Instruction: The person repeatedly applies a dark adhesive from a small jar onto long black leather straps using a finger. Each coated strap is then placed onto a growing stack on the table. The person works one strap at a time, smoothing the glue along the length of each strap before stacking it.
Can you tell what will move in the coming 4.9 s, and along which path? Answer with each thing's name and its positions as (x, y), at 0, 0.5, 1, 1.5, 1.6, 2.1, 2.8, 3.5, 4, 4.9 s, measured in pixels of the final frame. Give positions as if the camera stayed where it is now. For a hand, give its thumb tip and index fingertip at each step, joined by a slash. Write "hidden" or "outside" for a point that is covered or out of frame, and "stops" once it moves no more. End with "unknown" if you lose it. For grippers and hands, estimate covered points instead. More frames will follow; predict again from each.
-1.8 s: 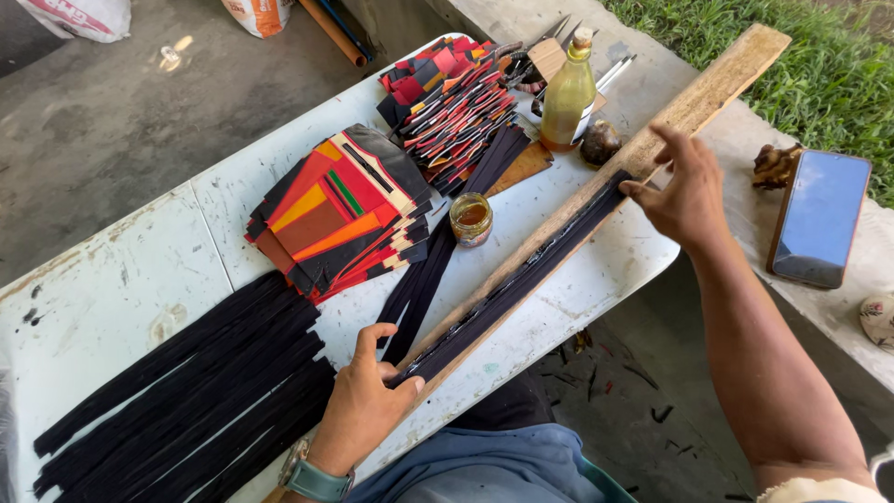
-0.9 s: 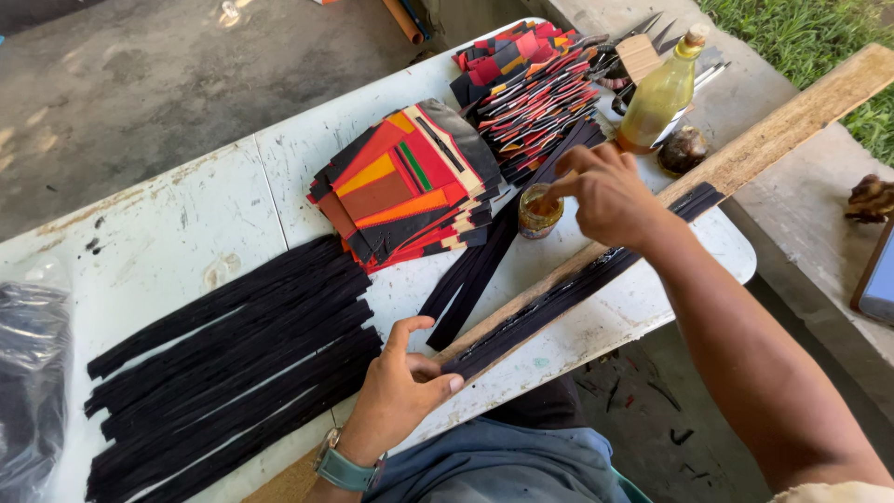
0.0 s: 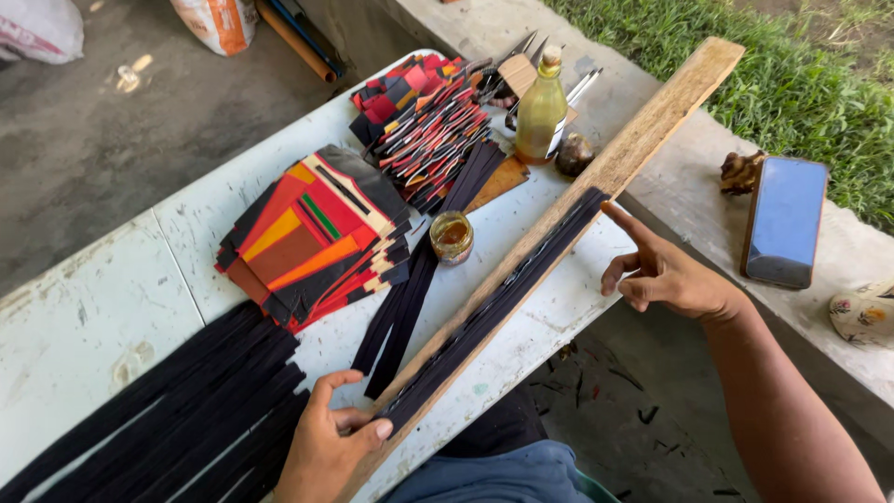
left hand: (388, 421)/(360, 373) (390, 425)/(359, 381) (393, 425)/(355, 381) (395, 429)/(360, 384) (394, 428)/(360, 385) (392, 428)/(359, 384) (386, 423)/(352, 382) (379, 423)/(344, 387) (384, 427)/(350, 385) (394, 428)/(359, 377)
right hand: (630, 292)/(604, 208) (608, 290)/(591, 208) (600, 311)/(569, 231) (583, 314)/(550, 259) (581, 323)/(543, 275) (497, 228)/(454, 223) (587, 292)/(551, 219) (564, 365)/(526, 282) (546, 381)/(505, 305) (486, 233)/(447, 233)

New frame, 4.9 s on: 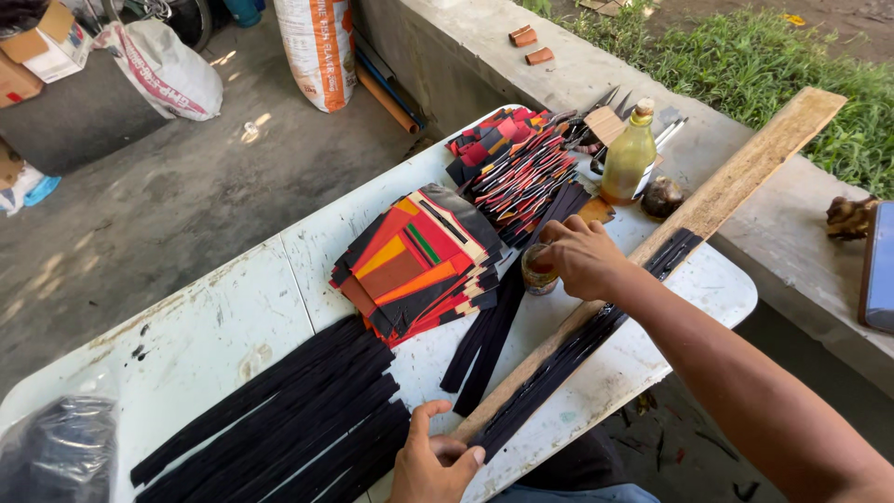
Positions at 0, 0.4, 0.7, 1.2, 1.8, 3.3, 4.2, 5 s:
right hand: (575, 269)/(535, 268) (634, 329)/(590, 304) (643, 459)/(593, 350) (599, 471)/(565, 367) (585, 478)/(550, 383) outside/(535, 389) (564, 459)/(531, 410) (559, 484)/(513, 432)

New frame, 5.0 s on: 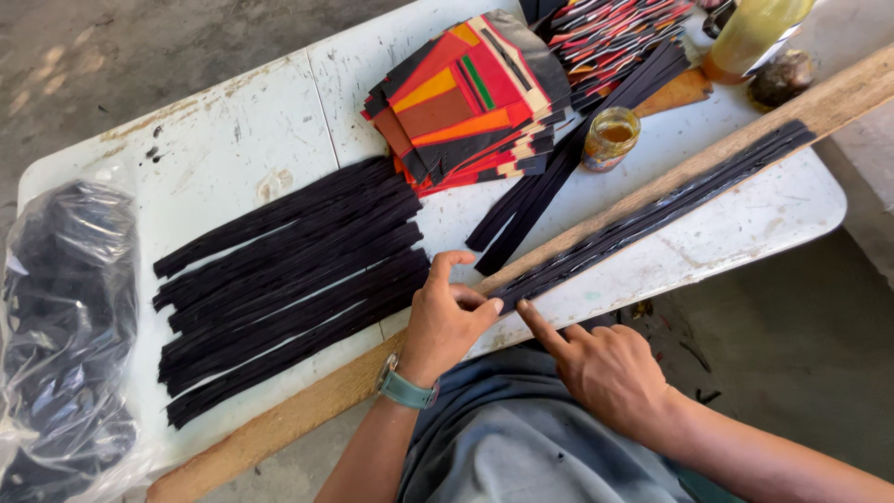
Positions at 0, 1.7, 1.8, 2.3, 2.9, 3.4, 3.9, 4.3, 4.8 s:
long black strap: (648, 217) (356, 200) (324, 236) (293, 305) (306, 309) hidden hidden hidden hidden
long black strap: (570, 141) (570, 141) (570, 141) (570, 141) (575, 136) (548, 159) (713, 148) (618, 223) (604, 235)
left hand: (498, 304)/(471, 259) (110, 319)/(25, 296) (102, 341)/(20, 317) (132, 369)/(71, 341) (155, 353)/(112, 340) (533, 190)/(509, 130) (615, 225)/(604, 208) (491, 292)/(479, 290) (486, 306)/(472, 280)

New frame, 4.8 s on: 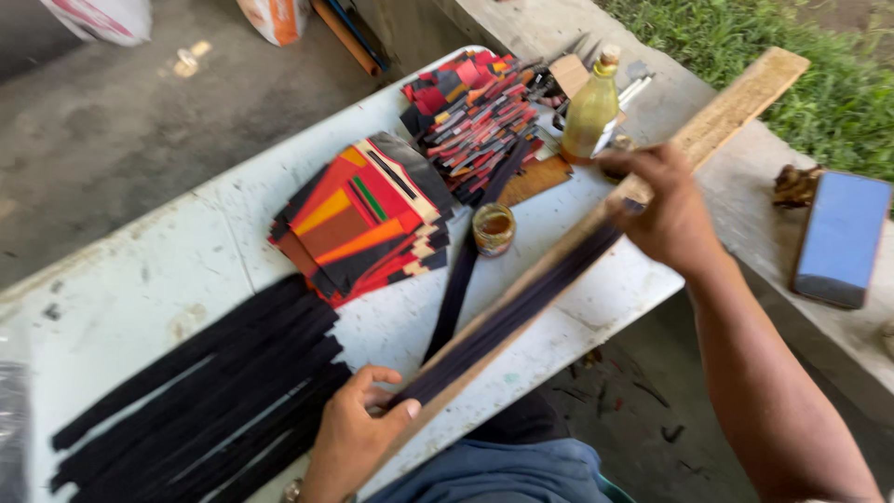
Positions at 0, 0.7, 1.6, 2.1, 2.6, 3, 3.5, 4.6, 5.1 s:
left hand: (413, 405)/(397, 380) (409, 407)/(397, 383) (396, 409)/(387, 394) (394, 417)/(386, 399) (404, 421)/(393, 397) (406, 415)/(394, 390) stops
right hand: (611, 207)/(603, 159) (539, 227)/(495, 225) (644, 301)/(630, 219) (641, 315)/(608, 247) (616, 311)/(584, 266) (539, 230)/(495, 221) (548, 231)/(505, 229) (611, 363)/(578, 274) (594, 366)/(554, 292)

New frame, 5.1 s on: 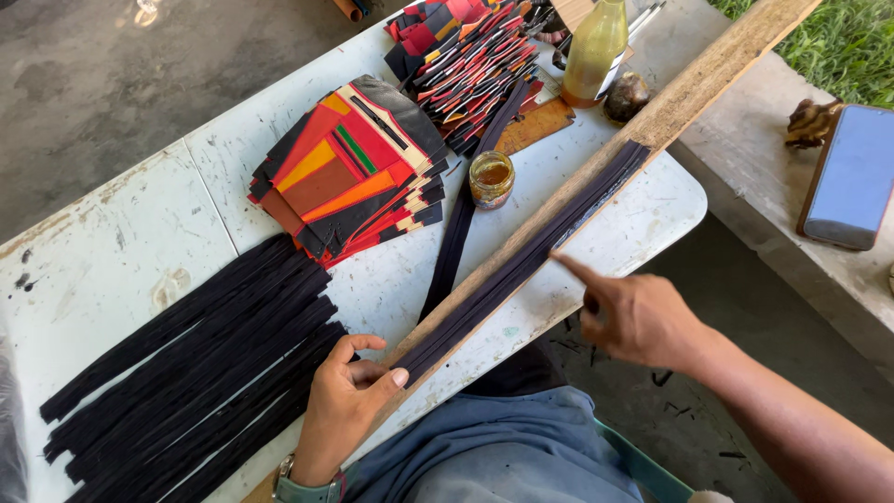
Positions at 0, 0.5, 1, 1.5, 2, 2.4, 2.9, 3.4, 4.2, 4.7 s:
right hand: (594, 315)/(553, 242) (558, 334)/(531, 261) (554, 241)/(520, 216) (529, 174)/(493, 174) (585, 338)/(533, 238) (541, 383)/(507, 282) (520, 386)/(481, 310) (501, 386)/(468, 331) (511, 211)/(489, 166) (520, 391)/(500, 279)

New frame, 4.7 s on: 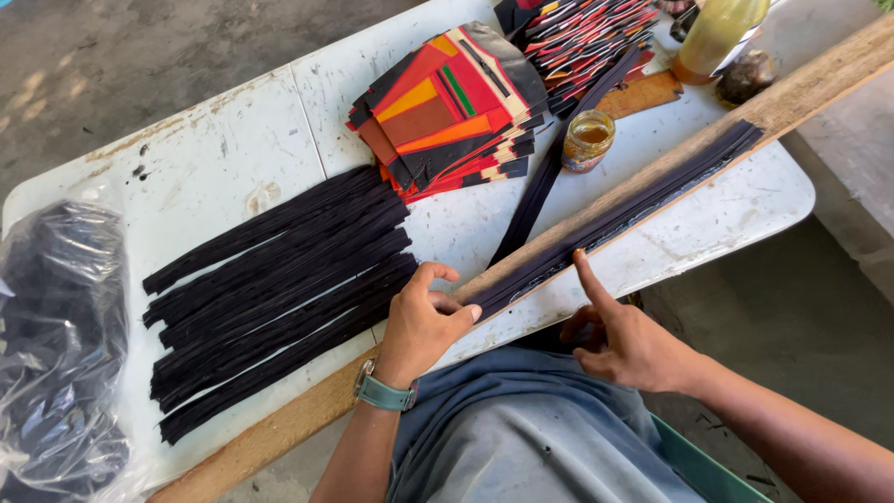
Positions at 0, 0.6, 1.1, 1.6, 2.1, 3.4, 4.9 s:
long black strap: (616, 219) (615, 216) (626, 209) (617, 119) (662, 141) (608, 225) (600, 234)
left hand: (475, 311)/(454, 278) (477, 309)/(455, 275) (492, 299)/(477, 261) (676, 210)/(598, 14) (580, 237)/(569, 113) (478, 314)/(452, 256) (469, 314)/(442, 267)
right hand: (578, 354)/(578, 243) (557, 363)/(520, 296) (536, 300)/(500, 216) (671, 134)/outside outside (618, 147)/(577, 145) (734, 245)/(733, 151)

